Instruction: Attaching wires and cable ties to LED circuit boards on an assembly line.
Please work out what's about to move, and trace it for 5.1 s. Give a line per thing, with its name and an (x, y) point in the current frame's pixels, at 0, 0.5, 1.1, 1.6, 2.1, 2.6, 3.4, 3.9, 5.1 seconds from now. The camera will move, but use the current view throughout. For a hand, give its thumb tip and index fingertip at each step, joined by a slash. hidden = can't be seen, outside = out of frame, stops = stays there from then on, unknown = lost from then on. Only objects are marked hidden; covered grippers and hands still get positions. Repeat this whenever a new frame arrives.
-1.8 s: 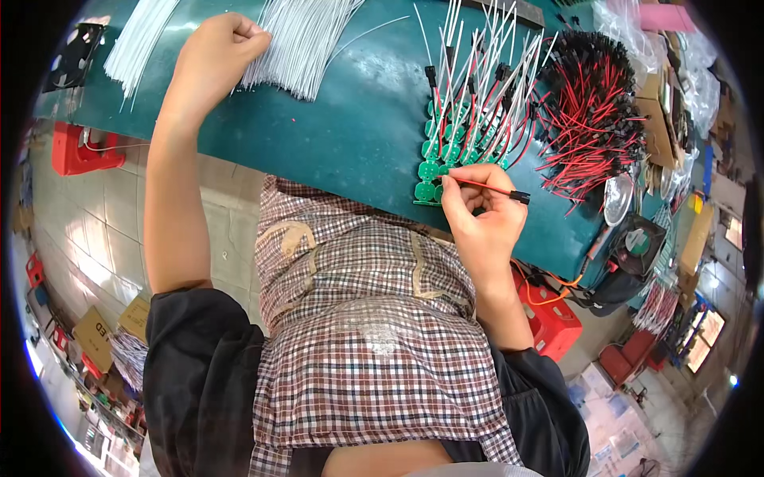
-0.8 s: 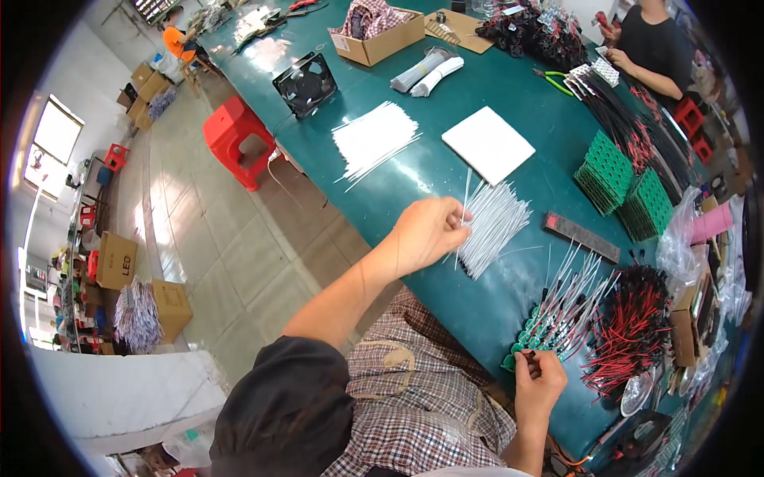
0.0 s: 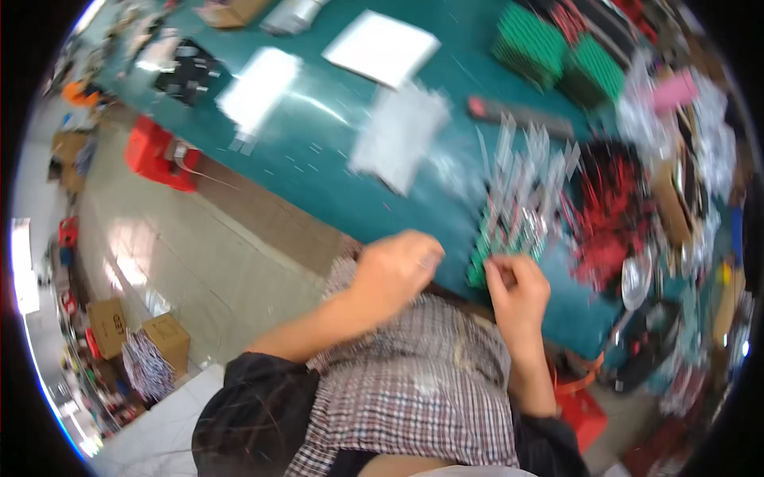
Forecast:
red and black connector wire: (500, 257) (491, 238) stops
pair of white wires: (435, 248) (428, 267) (430, 265) (432, 268) (467, 233) (474, 218) (483, 218) (484, 225) (484, 225)
red and black connector wire: hidden hidden hidden hidden hidden (591, 220) (617, 270) (578, 281) (519, 291)
left hand: (431, 259)/(434, 253) (458, 266)/(458, 258) (459, 261)/(460, 255) (457, 264)/(460, 257) (468, 263)/(459, 256) (466, 262)/(452, 252) (467, 258)/(454, 248) (397, 189)/(387, 181) (276, 93)/(261, 93)
right hand: (490, 267)/(497, 265) (486, 268)/(496, 268) (567, 272)/(571, 274) (579, 275)/(586, 268) (573, 225)/(579, 225) (595, 219)/(597, 222) (611, 265)/(618, 250) (564, 270)/(566, 262) (505, 284)/(508, 273)

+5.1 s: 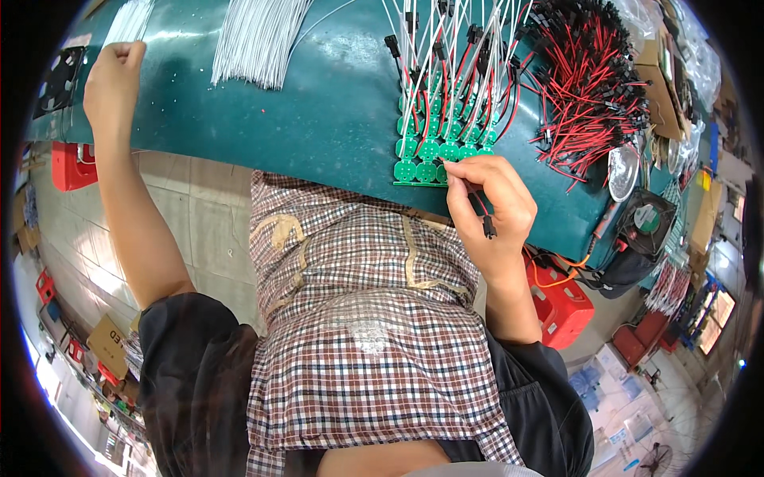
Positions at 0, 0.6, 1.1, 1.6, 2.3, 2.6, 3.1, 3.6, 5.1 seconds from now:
red and black connector wire: (473, 191) (471, 167) (464, 128) (453, 123) stops
pair of white wires: hidden (222, 67) (226, 52) (270, 111) (347, 193) (349, 197) (353, 198) (357, 189) (418, 105)
red and black connector wire: hidden hidden hidden hidden (565, 126) (575, 152) (583, 161) (569, 158) (501, 168)
left hand: (136, 43)/(125, 52) (245, 30)/(233, 44) (233, 32)/(227, 39) (314, 132)/(312, 120) (398, 168)/(401, 157) (401, 165)/(403, 156) (402, 166)/(406, 159) (405, 162)/(404, 158) (184, 50)/(170, 55)
right hand: (454, 179)/(455, 165) (452, 164)/(455, 155) (438, 162)/(449, 153) (442, 164)/(454, 160) (569, 124)/(564, 121) (579, 150)/(578, 126) (578, 156)/(583, 139) (557, 159)/(564, 147) (469, 164)/(476, 161)

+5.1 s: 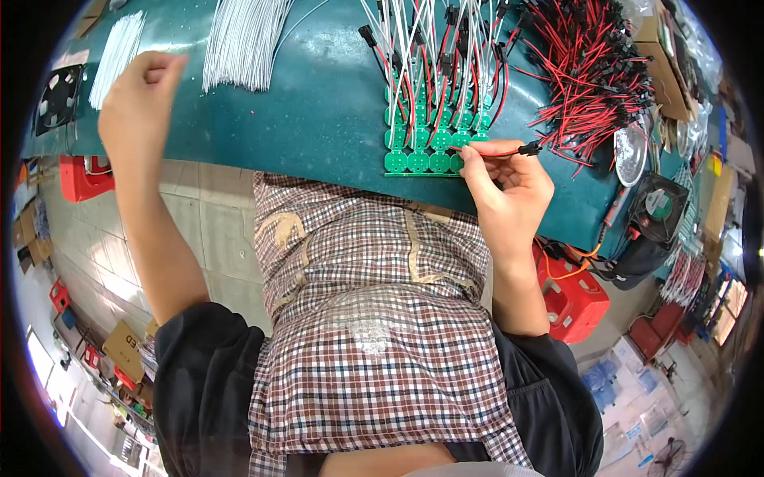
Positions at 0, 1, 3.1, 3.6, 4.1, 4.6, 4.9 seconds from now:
red and black connector wire: (498, 154) (487, 159) (441, 105) (441, 105) (441, 105) (441, 105) hidden
pair of white wires: hidden (193, 58) (391, 200) (389, 197) (401, 197) (404, 149) (498, 86)
left hand: (179, 60)/(167, 65) (191, 40)/(180, 42) (416, 159)/(422, 153) (419, 158)/(420, 156) (421, 158)/(424, 152) (436, 154)/(422, 148) (453, 147)/(448, 143)
right hand: (467, 152)/(473, 149) (473, 152)/(471, 139) (533, 131)/(539, 130) (558, 128)/(571, 128) (556, 126)/(567, 126) (549, 73)/(556, 73) (565, 69)/(570, 66)

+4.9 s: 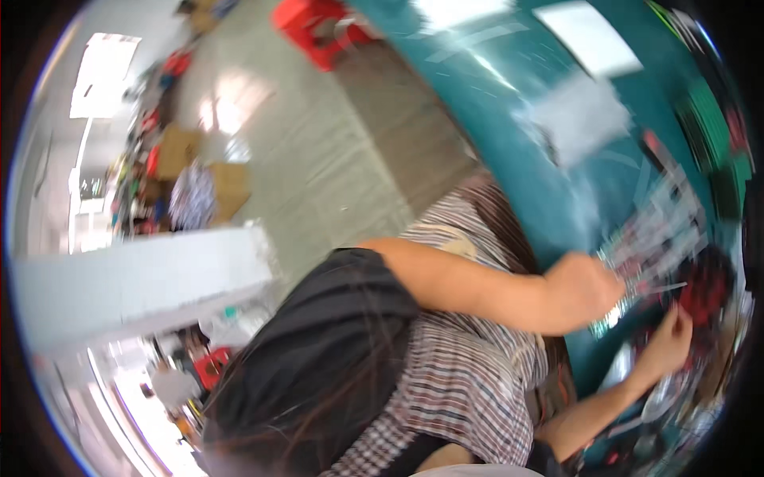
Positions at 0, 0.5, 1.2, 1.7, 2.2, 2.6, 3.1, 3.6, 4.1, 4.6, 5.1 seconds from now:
pair of white wires: (639, 286) (648, 254) (644, 255) (644, 255) (644, 255) hidden hidden hidden hidden hidden hidden
pair of white wires: hidden hidden hidden hidden hidden hidden (486, 42) (517, 73) (505, 68) (529, 148) (509, 195)
red and black connector wire: hidden hidden hidden hidden hidden hidden (640, 341) (638, 345) (599, 342) stops
left hand: (593, 300)/(594, 295) (603, 305)/(604, 295) (537, 58)/(535, 46) (526, 43)/(523, 31) (510, 54)/(507, 43) (516, 47)/(513, 42) (471, 50)/(461, 44) (526, 76)/(513, 68) (533, 76)/(518, 73) (582, 195)/(586, 185) (569, 237)/(577, 232)
right hand: (674, 306)/(677, 307) (682, 321)/(686, 318) (653, 327)/(659, 322) (656, 330)/(660, 330) (653, 329)/(656, 330) (652, 342)/(654, 338) (640, 347)/(640, 346) (631, 345)/(633, 345) (593, 327)/(602, 327) stops

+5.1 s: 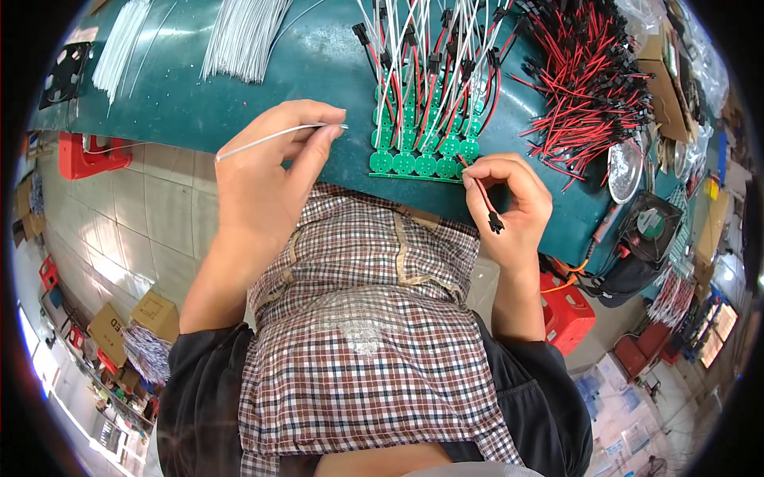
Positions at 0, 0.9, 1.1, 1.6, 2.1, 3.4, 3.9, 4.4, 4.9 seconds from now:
pair of white wires: (281, 134) (410, 183) (409, 184) (415, 187) (430, 161) (424, 79) (450, 99) stops
red and black connector wire: (482, 191) (462, 117) (459, 117) (465, 113) stops
red and black connector wire: hidden hidden hidden hidden hidden hidden (605, 105) (549, 139) (542, 157)
left hand: (330, 128)/(334, 114) (426, 161)/(429, 150) (423, 158)/(429, 148) (427, 160)/(431, 153) (432, 161)/(431, 150) (391, 107)/(357, 107) (141, 57)/(139, 56) (151, 55)/(141, 63) (193, 29)/(184, 36)
right hand: (468, 177)/(475, 171) (458, 156)/(467, 150) (459, 156)/(469, 151) (501, 148)/(508, 143) (549, 133)/(554, 128) (592, 102)/(595, 95) (601, 119)/(598, 98) (537, 143)/(538, 136) (512, 156)/(517, 150)

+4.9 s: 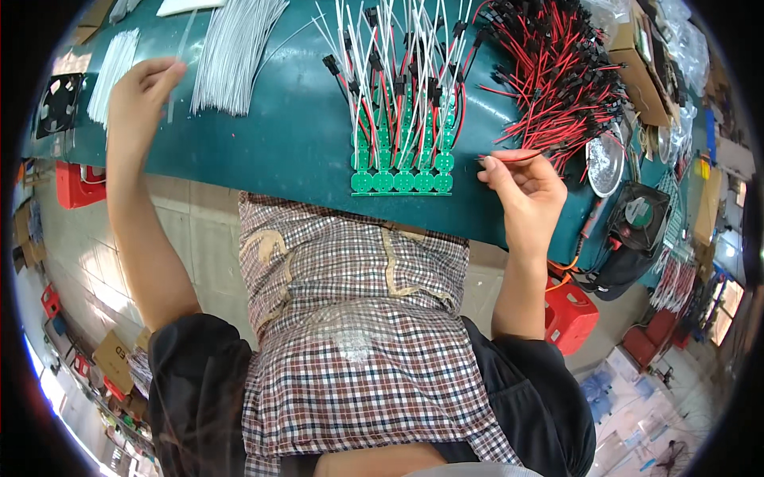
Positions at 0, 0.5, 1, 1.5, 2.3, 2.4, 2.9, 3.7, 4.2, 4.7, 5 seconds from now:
red and black connector wire: (517, 159) (488, 166) (489, 164) (490, 166) (454, 134) (451, 128) (452, 120) stops
pair of white wires: (178, 66) (201, 74) (170, 78) (247, 134) (380, 195) (382, 195) (384, 195) (383, 196) (449, 169) (431, 126) (432, 122)
red and black connector wire: hidden hidden hidden hidden hidden hidden hidden hidden (530, 118) (540, 139) (514, 152)
left hand: (172, 66)/(165, 73) (218, 60)/(208, 73) (197, 72)/(196, 66) (288, 150)/(285, 137) (414, 180)/(418, 170) (417, 179)/(419, 170) (418, 179)/(419, 172) (411, 179)/(418, 170) (435, 177)/(422, 172) stops
right hand: (487, 161)/(492, 155) (459, 168)/(469, 166) (461, 167)/(470, 165) (458, 168)/(466, 165) (448, 169)/(456, 157) (448, 167)/(456, 156) (449, 166)/(457, 166) (517, 141)/(520, 144) (530, 124)/(536, 124) (542, 130)/(544, 127) (497, 154)/(501, 151)

